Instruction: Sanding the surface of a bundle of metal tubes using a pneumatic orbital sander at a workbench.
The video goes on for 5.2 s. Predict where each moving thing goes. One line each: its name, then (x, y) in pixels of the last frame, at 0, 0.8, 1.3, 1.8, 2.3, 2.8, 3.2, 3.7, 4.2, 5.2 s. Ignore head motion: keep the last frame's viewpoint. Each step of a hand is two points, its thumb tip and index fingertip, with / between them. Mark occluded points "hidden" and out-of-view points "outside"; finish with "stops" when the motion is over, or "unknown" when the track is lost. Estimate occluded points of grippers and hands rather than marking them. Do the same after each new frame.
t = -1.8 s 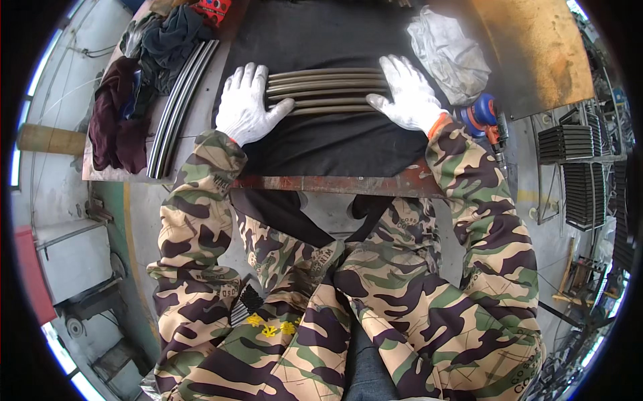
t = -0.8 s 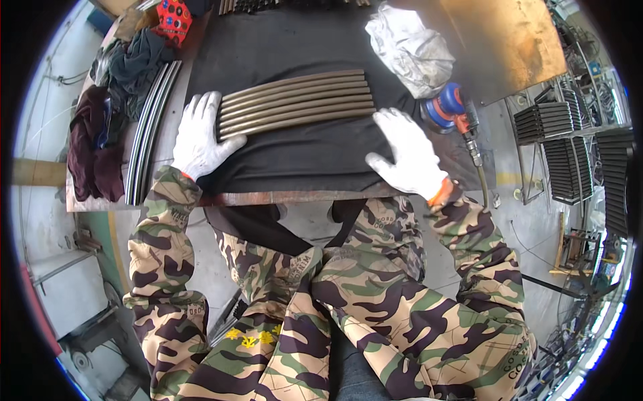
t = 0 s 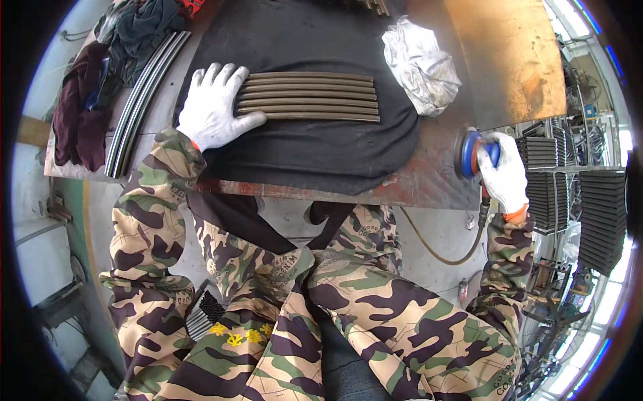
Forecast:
bundle of bronze-toned metal tubes: (305, 95) (281, 98) (286, 103) (290, 107) (287, 107) (292, 107) (289, 112) (295, 108) (287, 110) (297, 108)
blue and orange pneumatic orbital sander: (479, 153) (365, 98) (364, 100) (358, 105) (357, 99) (361, 94) (349, 100) (348, 90) (331, 98) (335, 78)
left hand: (256, 115)/(242, 68) (282, 92)/(263, 58) (282, 91)/(265, 62) (285, 101)/(270, 68) (280, 102)/(264, 70) (279, 100)/(266, 69) (277, 111)/(264, 77) (284, 103)/(272, 72) (273, 91)/(258, 65) (288, 89)/(276, 65)
right hand: (478, 151)/(489, 136) (364, 84)/(370, 65) (364, 90)/(369, 72) (359, 91)/(365, 75) (356, 85)/(359, 73) (355, 76)/(363, 67) (341, 84)/(349, 75) (341, 73)/(351, 65) (330, 80)/(330, 71) (329, 54)/(335, 47)

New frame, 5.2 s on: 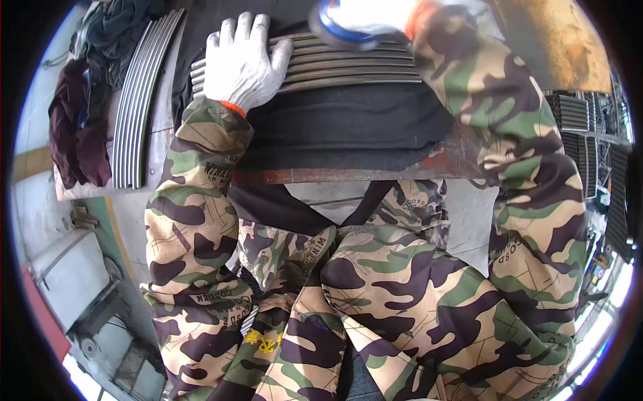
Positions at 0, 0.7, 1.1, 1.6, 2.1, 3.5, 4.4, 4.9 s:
bundle of bronze-toned metal tubes: (301, 61) (295, 57) (289, 66) (286, 60) (286, 62) stops
blue and orange pneumatic orbital sander: (344, 20) (380, 30) (379, 30) (376, 36) (364, 54) (346, 47) (358, 44) (377, 46)
left hand: (286, 41)/(265, 17) (272, 35)/(250, 9) (266, 44)/(244, 18) (261, 39)/(239, 15) (260, 42)/(237, 16) (276, 31)/(244, 11) (272, 47)/(251, 23) (264, 49)/(246, 24)
right hand: outside (372, 11)/(380, 2) (367, 16)/(370, 8) (367, 19)/(364, 8) (361, 38)/(355, 22) (341, 35)/(340, 20) (350, 27)/(348, 13) (372, 31)/(370, 16)

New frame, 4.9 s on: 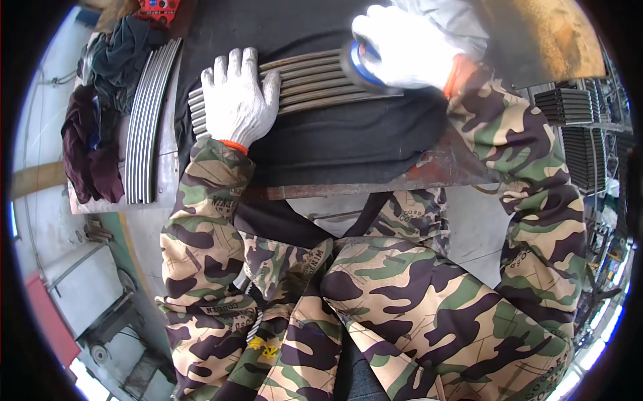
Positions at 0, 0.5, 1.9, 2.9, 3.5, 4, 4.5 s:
blue and orange pneumatic orbital sander: (372, 62) (366, 50) (349, 58) (313, 87) (322, 84) (326, 64) (315, 73)
left hand: (269, 72)/(251, 48) (269, 78)/(250, 53) (271, 83)/(253, 58) (258, 75)/(239, 54) unknown
right hand: (366, 48)/(363, 34) (356, 33)/(360, 21) (339, 46)/(335, 33) (303, 72)/(310, 58) (314, 69)/(321, 55) (318, 48)/(325, 36) (304, 58)/(309, 47)

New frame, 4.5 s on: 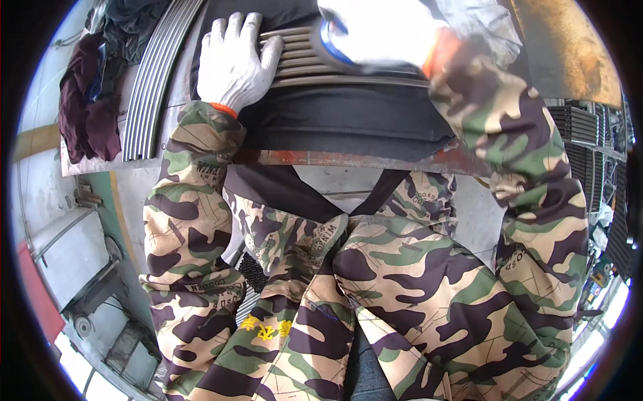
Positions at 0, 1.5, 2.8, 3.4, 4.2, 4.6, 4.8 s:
blue and orange pneumatic orbital sander: (344, 38) (342, 47) (339, 39) (350, 38) (369, 40) (399, 35) (404, 48)
left hand: (273, 37)/(255, 12) (272, 37)/(255, 12) (273, 48)/(255, 21) stops
right hand: (334, 20)/(341, 9) (336, 28)/(341, 15) (329, 22)/(340, 11) (344, 22)/(351, 10) (366, 15)/(372, 5) (390, 20)/(397, 8) (399, 33)/(405, 21)

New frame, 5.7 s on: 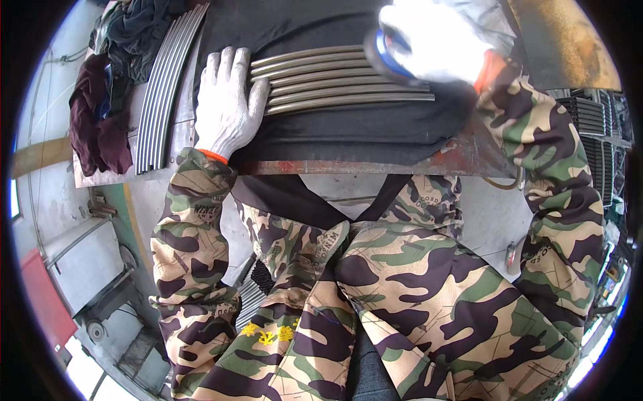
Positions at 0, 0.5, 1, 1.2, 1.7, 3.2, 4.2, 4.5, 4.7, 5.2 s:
bundle of bronze-toned metal tubes: (315, 78) (310, 80) (303, 71) (309, 62) (302, 62) (317, 55) (311, 49) (306, 47) (313, 59) (309, 51)
blue and orange pneumatic orbital sander: (397, 52) (362, 71) (329, 75) (334, 50) (322, 41) (384, 47) (390, 39) (387, 41) (394, 38) (366, 47)
left hand: (260, 81)/(243, 51) (260, 81)/(242, 50) (271, 59)/(250, 31) (280, 46)/(252, 22) (262, 42)/(239, 21) (299, 61)/(276, 18) (291, 38)/(264, 7) (286, 39)/(259, 7) (292, 60)/(266, 23) (290, 41)/(267, 10)
right hand: (391, 41)/(397, 29) (360, 58)/(352, 41) (325, 65)/(319, 49) (330, 40)/(327, 25) (315, 32)/(313, 19) (379, 33)/(386, 21) (387, 19)/(387, 6) (385, 24)/(388, 12) (389, 21)/(393, 9) (362, 32)/(366, 17)

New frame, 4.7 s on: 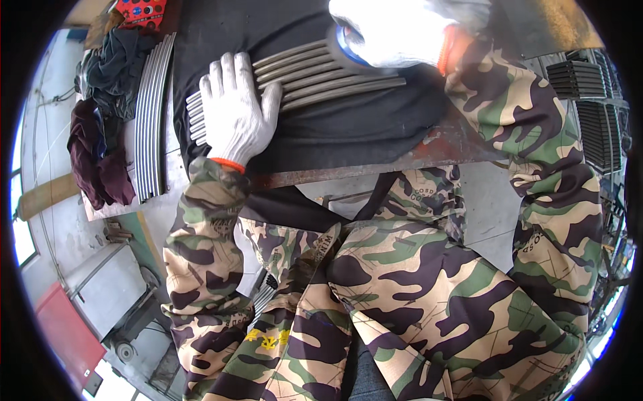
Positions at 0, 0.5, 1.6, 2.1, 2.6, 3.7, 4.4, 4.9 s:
bundle of bronze-toned metal tubes: (292, 78) (287, 71) (231, 96) (231, 96) (231, 96) (276, 74) (272, 75) (268, 76)
blue and orange pneumatic orbital sander: (360, 43) (333, 58) outside (348, 11) (328, 25) (340, 52) (338, 49) (325, 46)
left hand: (273, 83)/(242, 54) (268, 66)/(241, 41) (375, 79)/(378, 68) (389, 58)/(381, 45) (354, 61)/(362, 51) (261, 65)/(237, 45) unknown
right hand: (350, 27)/(353, 15) (325, 45)/(327, 30) outside outside (330, 9)/outside (328, 39)/(328, 23) (326, 33)/(329, 21) (313, 31)/(318, 19)

